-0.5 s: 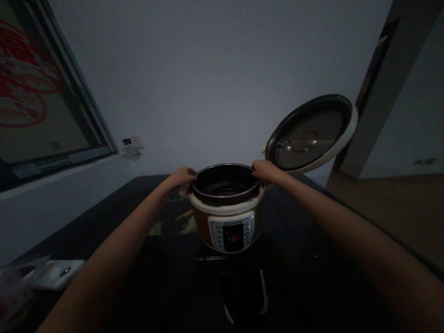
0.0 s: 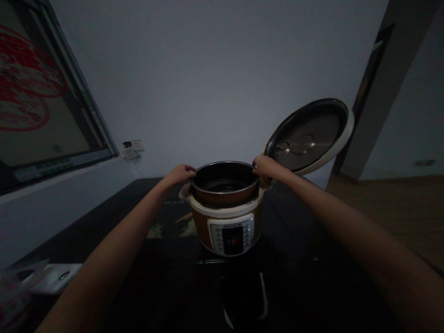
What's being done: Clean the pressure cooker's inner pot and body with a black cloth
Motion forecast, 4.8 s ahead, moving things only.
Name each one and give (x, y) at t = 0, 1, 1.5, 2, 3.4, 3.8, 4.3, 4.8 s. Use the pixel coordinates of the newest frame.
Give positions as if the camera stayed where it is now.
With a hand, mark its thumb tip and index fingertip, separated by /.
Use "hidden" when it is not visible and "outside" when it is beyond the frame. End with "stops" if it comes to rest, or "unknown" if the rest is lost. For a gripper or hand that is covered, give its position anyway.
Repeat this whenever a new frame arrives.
pressure cooker inner pot: (225, 184) (227, 148) (122, 221) (124, 329) (153, 298) (153, 298) (157, 304) (156, 299)
left hand: (195, 175)/(198, 174) (167, 120)/(176, 123) (33, 150)/(77, 131) (91, 264)/(103, 242) (125, 259)/(128, 252) (127, 258)/(129, 252) (106, 287)/(113, 272) (111, 301)/(114, 276)
right hand: (250, 171)/(253, 168) (274, 114)/(270, 106) (239, 152)/(227, 134) (202, 289)/(199, 273) (202, 293)/(198, 294) (203, 289)/(199, 295) (256, 317)/(241, 295) (255, 303)/(240, 299)

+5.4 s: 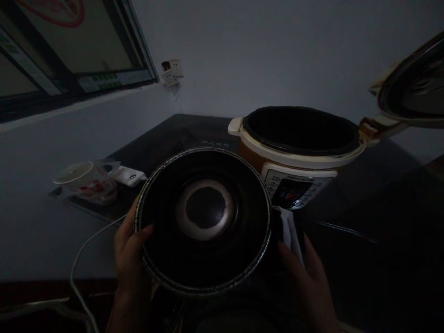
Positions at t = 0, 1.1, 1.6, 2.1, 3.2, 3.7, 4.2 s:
pressure cooker inner pot: (203, 220) (201, 218) (206, 214) (210, 212) (214, 215) (216, 215) (218, 216)
black cloth with white underside: (287, 237) (278, 215) (299, 216) (225, 264) (237, 247) (180, 242) (208, 268)
left hand: (157, 221)/(150, 192) (162, 246)/(135, 219) (168, 240)/(143, 212) (170, 244)/(144, 211) (172, 248)/(149, 217) unknown
right hand: (281, 241)/(291, 226) (270, 225)/(274, 202) (296, 226)/(301, 203) (235, 284)/(224, 253) (226, 287)/(231, 241) (178, 242)/(169, 236) (210, 262)/(196, 262)

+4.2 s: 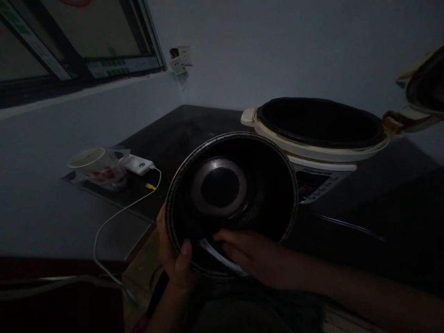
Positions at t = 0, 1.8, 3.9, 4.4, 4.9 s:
pressure cooker inner pot: (231, 204) (236, 218) (232, 219) stops
black cloth with white underside: (221, 253) (217, 171) (220, 245) (251, 224) (240, 164)
left hand: (188, 237)/(167, 203) (191, 245)/(174, 214) (190, 242)/(172, 215) (195, 241)/(173, 209) (191, 240)/(171, 214)
right hand: (223, 248)/(208, 247) (218, 160)/(213, 154) (215, 264)/(208, 238) (252, 247)/(242, 241) (254, 175)/(242, 181)

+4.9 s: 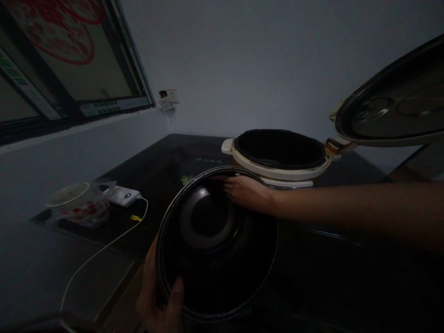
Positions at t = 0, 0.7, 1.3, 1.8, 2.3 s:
black cloth with white underside: (223, 187) (234, 182) (228, 269) (236, 180) hidden
right hand: (236, 197)/(227, 202) (247, 197)/(236, 195) (235, 292)/(222, 278) (245, 195)/(238, 193) unknown

